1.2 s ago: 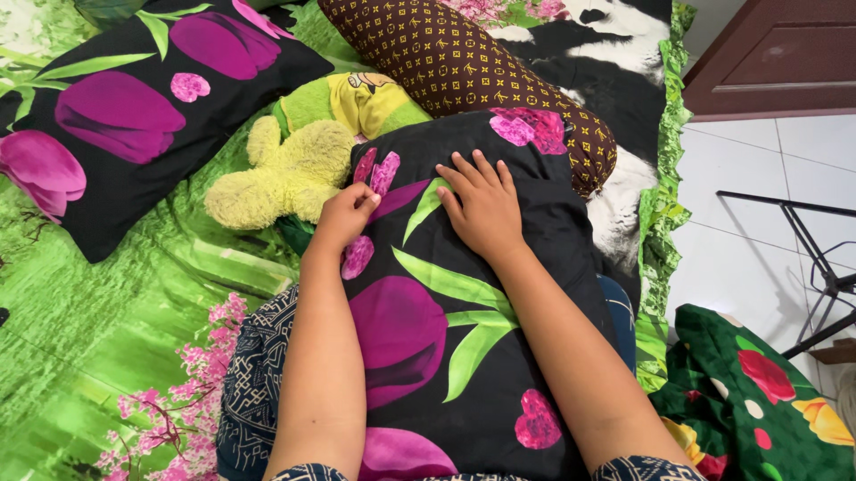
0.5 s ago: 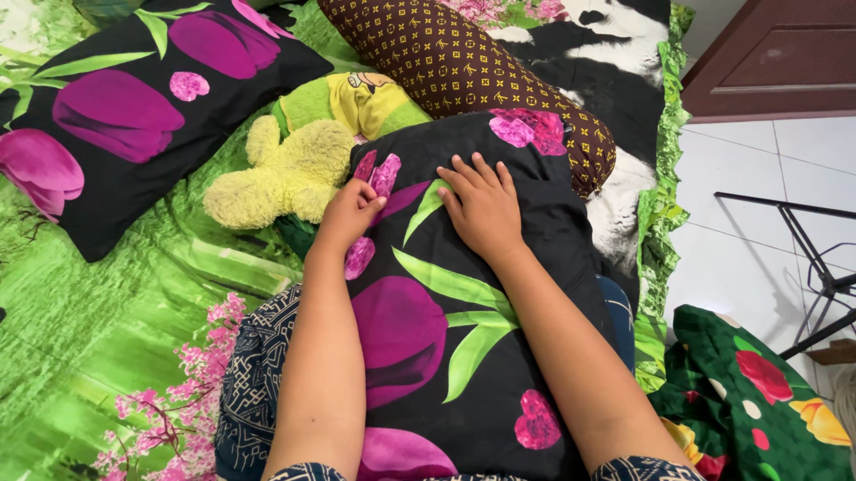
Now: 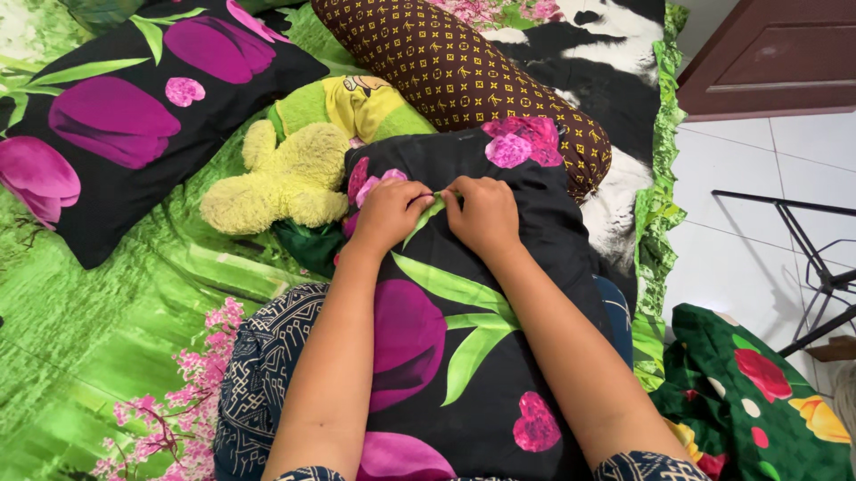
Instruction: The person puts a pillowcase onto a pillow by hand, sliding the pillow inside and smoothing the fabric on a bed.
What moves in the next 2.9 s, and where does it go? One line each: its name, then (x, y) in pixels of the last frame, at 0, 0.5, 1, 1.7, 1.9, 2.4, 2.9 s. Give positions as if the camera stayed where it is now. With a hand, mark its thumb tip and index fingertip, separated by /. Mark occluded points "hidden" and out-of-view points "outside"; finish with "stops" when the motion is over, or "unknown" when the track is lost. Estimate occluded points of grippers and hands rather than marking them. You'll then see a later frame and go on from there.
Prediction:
black pillow with purple tulip pillowcase: (468, 305) (468, 302) (468, 303) (456, 312) (453, 316) (431, 262) (525, 118)
left hand: (432, 199)/(428, 192) (430, 189)/(424, 190) (467, 194)/(468, 162) (505, 195)/(497, 191) (495, 188)/(474, 195) (470, 119)/(451, 125) (381, 72)/(372, 46)
right hand: (444, 194)/(452, 196) (475, 175)/(486, 182) (482, 185)/(483, 172) (500, 223)/(527, 186) (484, 241)/(541, 192) (468, 183)/(492, 129) (467, 117)/(441, 112)

